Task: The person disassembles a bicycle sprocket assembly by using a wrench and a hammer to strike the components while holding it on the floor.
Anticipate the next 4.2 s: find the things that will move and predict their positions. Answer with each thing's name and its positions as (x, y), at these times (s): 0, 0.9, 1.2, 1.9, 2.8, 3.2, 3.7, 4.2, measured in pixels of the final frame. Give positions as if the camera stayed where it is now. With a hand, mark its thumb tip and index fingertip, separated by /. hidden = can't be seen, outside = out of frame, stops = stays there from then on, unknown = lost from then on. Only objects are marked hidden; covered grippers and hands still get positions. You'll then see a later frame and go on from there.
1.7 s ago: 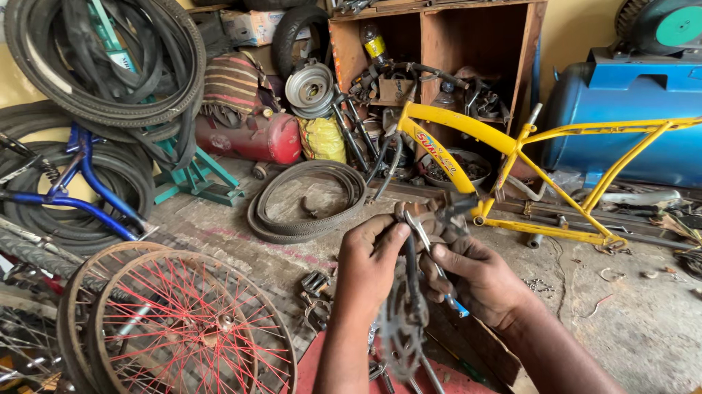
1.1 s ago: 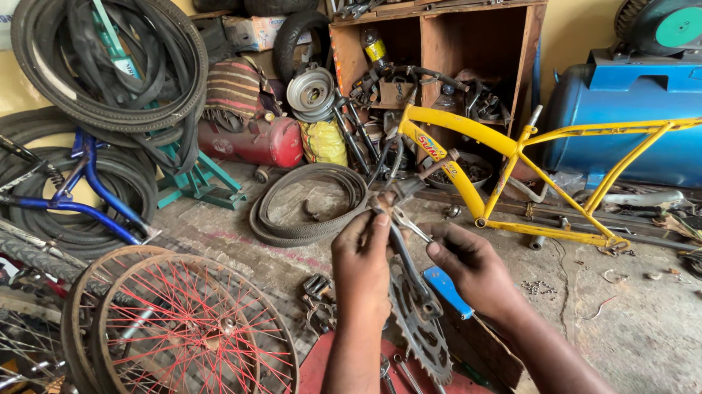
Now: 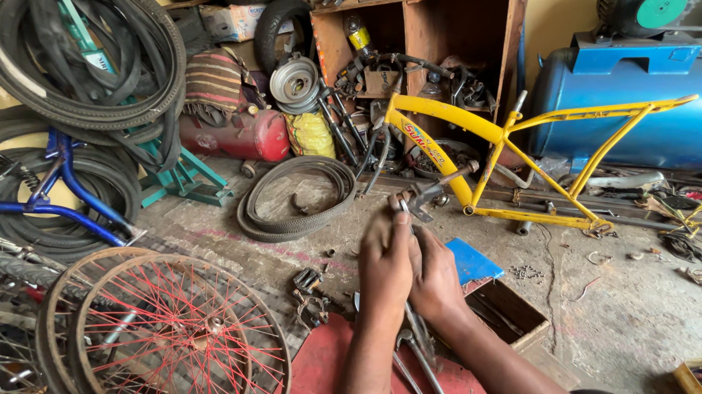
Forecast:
bicycle crank with toothed sprocket: (415, 317) (418, 311) (422, 317) (407, 303) (383, 307) (393, 321) (384, 316) (403, 316)
silver open-ended wrench: (405, 210) (397, 215) (410, 216) (404, 220) (451, 221) (449, 209) (441, 222) (424, 232)
left hand: (400, 217)/(406, 210) (396, 223)/(407, 222) (403, 224)/(414, 222) (389, 215)/(402, 211) (374, 211)/(370, 195) (384, 216)/(379, 199) (403, 223)/(393, 219) (392, 223)/(391, 219)
right hand: (407, 241)/(408, 234) (409, 234)/(398, 242) (408, 234)/(401, 235) (412, 232)/(412, 231) (466, 227)/(453, 222) (454, 228)/(457, 214) (453, 236)/(456, 223) (432, 248)/(439, 247)

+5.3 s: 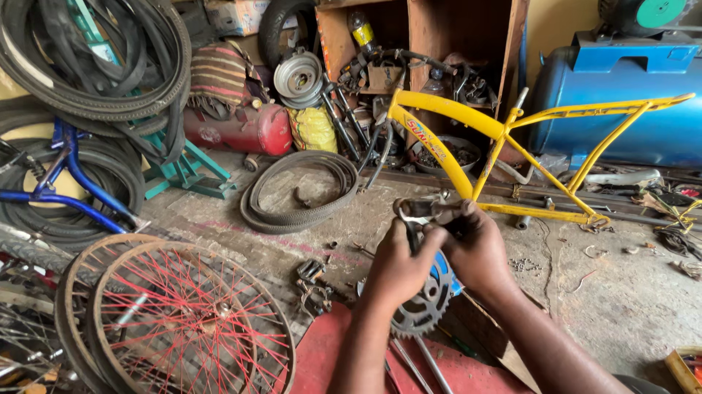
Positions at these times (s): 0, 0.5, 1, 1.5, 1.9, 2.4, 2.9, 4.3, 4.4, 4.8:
bicycle crank with toothed sprocket: (422, 290) (406, 303) (377, 273) (373, 276) (390, 273) (459, 270) (493, 310) (463, 279) (463, 281) (479, 284)
silver open-ended wrench: (428, 220) (373, 244) (341, 259) (357, 261) (366, 235) (429, 208) (482, 252) (454, 246) (459, 248) (466, 251)
steel claw hammer: (431, 364) (431, 364) (431, 364) (398, 268) (475, 244) (655, 235) (700, 259) (548, 216) (542, 215) (521, 221)
left hand: (439, 231)/(417, 224) (389, 237)/(376, 238) (341, 237)/(344, 234) (342, 232)/(338, 236) (330, 209)/(319, 207) (400, 210)/(421, 197) (457, 248)/(464, 241) (439, 232)/(447, 242) (447, 234)/(449, 246) (480, 251)/(448, 251)
right hand: (434, 230)/(440, 221) (427, 232)/(422, 221) (419, 361)/(429, 351) (421, 300)/(423, 315) (430, 236)/(435, 235) (513, 215)/(512, 212) (604, 220)/(606, 230) (534, 264)/(544, 269) (528, 262)/(541, 262) (512, 266)/(518, 270)

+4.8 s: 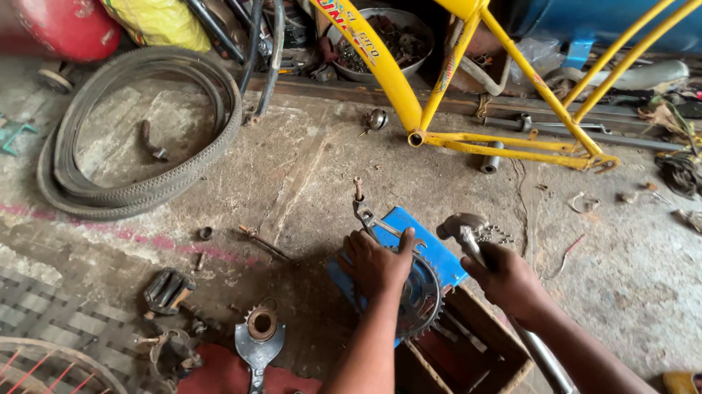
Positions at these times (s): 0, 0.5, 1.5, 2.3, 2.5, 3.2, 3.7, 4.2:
bicycle crank with toothed sprocket: (410, 290) (407, 280) (402, 277) (397, 274) (404, 275) (400, 273) (400, 272) (394, 270)
silver open-ended wrench: (392, 230) (386, 225) (381, 225) (377, 219) (381, 216) (378, 217) (374, 213) (370, 212)
steel claw hammer: (502, 295) (479, 287) (517, 244) (528, 231) (494, 276) (535, 223) (441, 250) (447, 246)
left hand: (414, 231)/(364, 230) (400, 212)/(360, 227) (392, 218)/(361, 226) (390, 220)/(361, 230) (392, 215)/(356, 219) (392, 215)/(363, 226) (388, 209)/(359, 222) (384, 210)/(357, 222)
right hand: (463, 261)/(473, 257) (459, 257)/(456, 247) (486, 219)/(478, 213) (517, 215)/(501, 217) (465, 252)/(457, 247) (525, 192)/(516, 200) (410, 229)/(414, 234) (420, 222)/(417, 218)

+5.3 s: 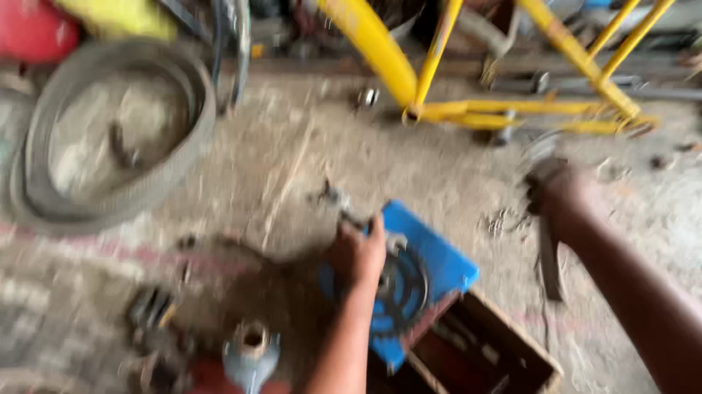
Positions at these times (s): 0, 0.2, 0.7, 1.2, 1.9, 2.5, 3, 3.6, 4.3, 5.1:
bicycle crank with toothed sprocket: (395, 285) (398, 289) (400, 292) (392, 286) (359, 282) (375, 277) (369, 281) (374, 292) (405, 286) (413, 287)
silver open-ended wrench: (367, 225) (367, 226) (380, 226) (383, 226) (384, 238) (396, 224) (386, 205) (371, 247) (371, 231) (378, 240)
steel claw hammer: (547, 219) (497, 277) (451, 276) (462, 279) (473, 286) (477, 287) (468, 265) (465, 315) (422, 258) (475, 264)
left hand: (379, 225)/(356, 237) (380, 219)/(363, 232) (365, 217)/(359, 229) (360, 219)/(361, 224) (328, 227)/(320, 223) (350, 216)/(344, 205) (317, 201)/(337, 191) (323, 208)/(351, 201) (371, 226)/(380, 220) (393, 256)/(370, 229)
right hand: (520, 188)/(519, 170) (462, 240)/(455, 221) (403, 248)/(419, 245) (419, 252)/(417, 237) (447, 263)/(440, 250) (455, 256)/(445, 244) (439, 270)/(447, 265) (413, 324)/(408, 296) (404, 271)/(411, 245) (466, 274)/(463, 248)

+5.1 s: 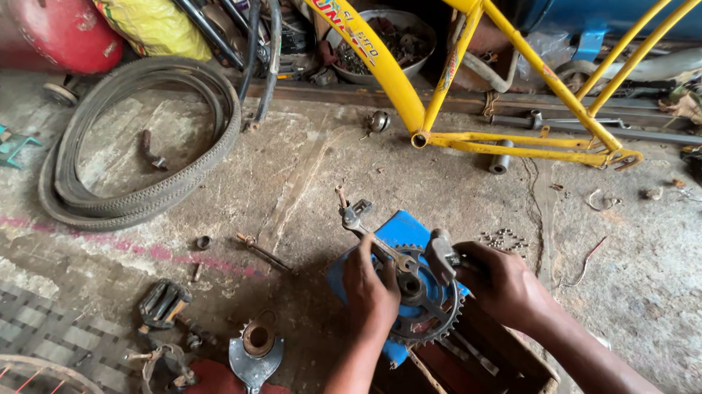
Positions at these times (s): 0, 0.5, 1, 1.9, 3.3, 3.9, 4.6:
bicycle crank with toothed sprocket: (410, 287) (408, 286) (419, 286) (426, 278) (426, 284) (429, 286) (436, 288)
silver open-ended wrench: (381, 243) (386, 249) (395, 250) (402, 245) (419, 244) (419, 247) (421, 242)
steel claw hammer: (466, 266) (486, 327) (481, 334) (495, 330) (519, 324) (516, 330) (513, 350)
left hand: (393, 258)/(373, 233) (367, 231)/(367, 228) (376, 228)/(373, 233) (386, 225)/(379, 228) (394, 209)/(374, 212) (405, 224)/(397, 225) (413, 226)/(408, 226)
right hand: (458, 273)/(457, 252) (436, 347)/(412, 309) (436, 364)/(408, 330) (432, 347)/(427, 306) (454, 320)/(439, 308) (446, 343)/(454, 303) (455, 360)/(444, 314)

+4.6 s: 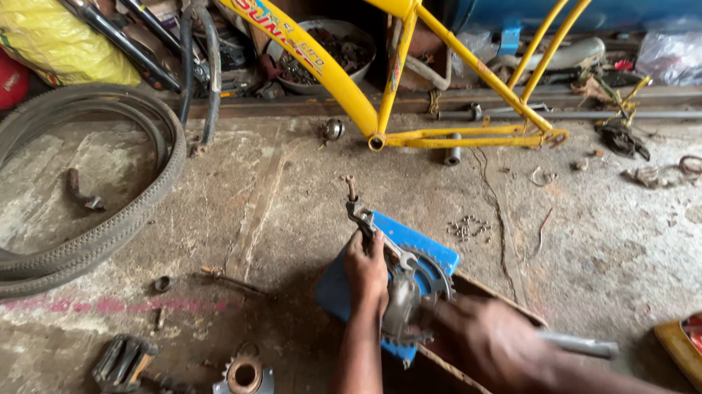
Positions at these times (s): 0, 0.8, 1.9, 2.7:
bicycle crank with toothed sprocket: (410, 285) (410, 276) (435, 312) outside
silver open-ended wrench: (388, 243) (392, 237) (418, 252) (579, 391)
steel claw hammer: (488, 328) (479, 333) hidden outside
left hand: (380, 229)/(374, 230) (380, 225)/(372, 227) (404, 252)/(400, 238) (367, 392)/(336, 365)
right hand: (443, 348)/(424, 307) (427, 355)/(418, 306) (493, 282)/(490, 248) outside

